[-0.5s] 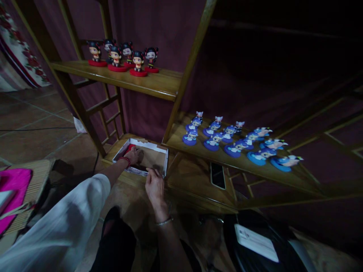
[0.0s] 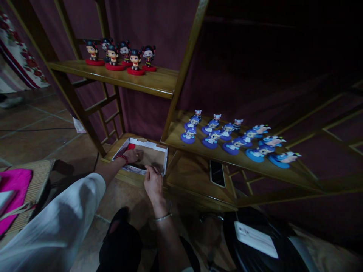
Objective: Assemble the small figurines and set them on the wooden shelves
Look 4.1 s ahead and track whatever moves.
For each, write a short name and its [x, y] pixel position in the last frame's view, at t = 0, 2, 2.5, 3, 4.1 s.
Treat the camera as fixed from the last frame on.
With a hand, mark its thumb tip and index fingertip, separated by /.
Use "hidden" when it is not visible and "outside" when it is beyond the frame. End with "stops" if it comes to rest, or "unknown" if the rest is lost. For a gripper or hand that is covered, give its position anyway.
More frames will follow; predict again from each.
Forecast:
small black-haired doll figurine: hidden [152, 167] [153, 166] [154, 165] [164, 176]
left hand: [138, 157]/[140, 158] [134, 160]/[135, 160] [132, 159]/[133, 155] unknown
right hand: [149, 172]/[144, 166] [152, 167]/[150, 164] [153, 167]/[152, 160] [153, 167]/[153, 160] [162, 179]/[163, 169]

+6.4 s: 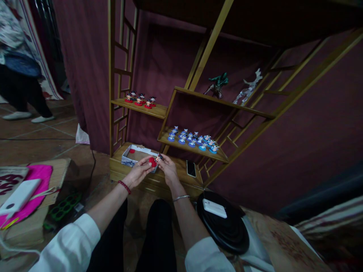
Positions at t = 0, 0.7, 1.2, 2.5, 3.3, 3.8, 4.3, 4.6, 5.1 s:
small black-haired doll figurine: [159, 159] [158, 159] [158, 161] [157, 169] [158, 181] [150, 182] [145, 180] [145, 178] [152, 176]
round red figurine base: [153, 162] [152, 162] [152, 163] [151, 171] [154, 185] [146, 186] [141, 185] [141, 182] [147, 181]
left hand: [152, 164]/[153, 157] [152, 165]/[152, 157] [152, 166]/[153, 158] [152, 173]/[153, 167] [153, 187]/[155, 181] [146, 187]/[147, 181] [141, 186]/[141, 179] [141, 184]/[141, 178] [146, 180]/[148, 175]
right hand: [158, 159]/[159, 155] [157, 160]/[158, 156] [156, 164]/[158, 158] [155, 172]/[156, 167] [155, 184]/[156, 179] [148, 184]/[148, 180] [143, 183]/[143, 179] [144, 181]/[143, 176] [150, 179]/[148, 175]

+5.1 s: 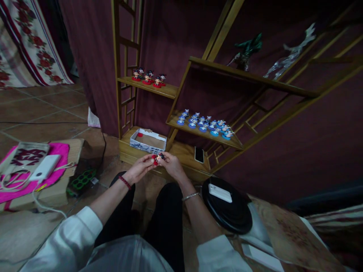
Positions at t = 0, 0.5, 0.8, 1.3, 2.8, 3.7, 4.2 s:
small black-haired doll figurine: [160, 157] [161, 156] [161, 156] [162, 156] [161, 155] [161, 148] [158, 143]
round red figurine base: [155, 161] [157, 159] [157, 159] [158, 160] [157, 159] [158, 152] [156, 146]
left hand: [155, 161]/[156, 156] [156, 160]/[158, 156] [156, 160]/[157, 154] [158, 161]/[160, 156] [156, 160]/[158, 154] [157, 152]/[158, 147] [154, 147]/[155, 141]
right hand: [158, 160]/[157, 156] [160, 160]/[158, 155] [159, 159]/[158, 155] [161, 159]/[158, 155] [160, 158]/[156, 151] [161, 151]/[157, 144] [158, 145]/[155, 139]

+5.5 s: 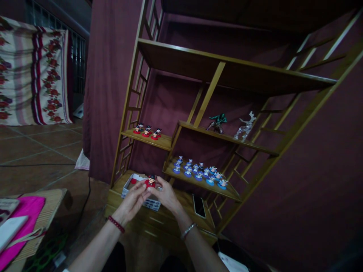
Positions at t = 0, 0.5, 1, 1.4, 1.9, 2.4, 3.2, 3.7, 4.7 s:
small black-haired doll figurine: [151, 181] [151, 172] [155, 157] [159, 142] [161, 138] stops
round red figurine base: [150, 185] [150, 177] [154, 162] [157, 147] [161, 141] stops
left hand: [148, 186]/[148, 180] [148, 178]/[148, 173] [151, 165]/[151, 159] [152, 155]/[154, 145] [155, 148]/[157, 141] [156, 149]/[158, 143] [155, 151]/[157, 142] [155, 152]/[156, 142] [151, 150]/[157, 142]
right hand: [148, 188]/[148, 181] [148, 180]/[150, 169] [152, 163]/[156, 154] [155, 148]/[160, 138] [159, 142]/[164, 134] [160, 142]/[164, 138] [160, 142]/[167, 136] [161, 141]/[170, 132] [155, 148]/[156, 142]

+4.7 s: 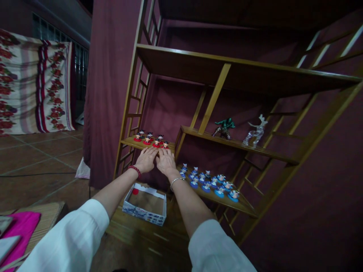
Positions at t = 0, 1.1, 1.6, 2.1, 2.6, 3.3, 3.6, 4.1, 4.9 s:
left hand: [152, 160]/[158, 151] [144, 143]/[144, 140] [145, 143]/[142, 142] [144, 143]/[142, 142] [143, 143]/[142, 142] [153, 146]/[151, 144] stops

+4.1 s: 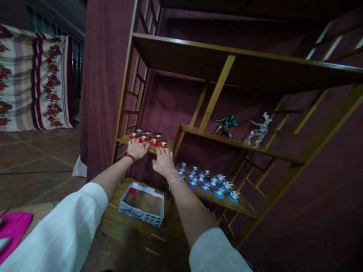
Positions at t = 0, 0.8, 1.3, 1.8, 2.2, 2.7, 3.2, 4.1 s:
left hand: [150, 144]/[148, 143] [149, 145]/[148, 144] [148, 147]/[148, 143] [156, 148]/[157, 145] [157, 148]/[157, 147] [156, 150]/[156, 146] [155, 151]/[155, 147] [147, 167]/[150, 149]
right hand: [154, 160]/[156, 148] [154, 161]/[157, 148] [155, 161]/[157, 148] [156, 161]/[156, 150] [156, 161]/[156, 150] [156, 160]/[158, 149] [156, 160]/[160, 149] [155, 174]/[157, 155]

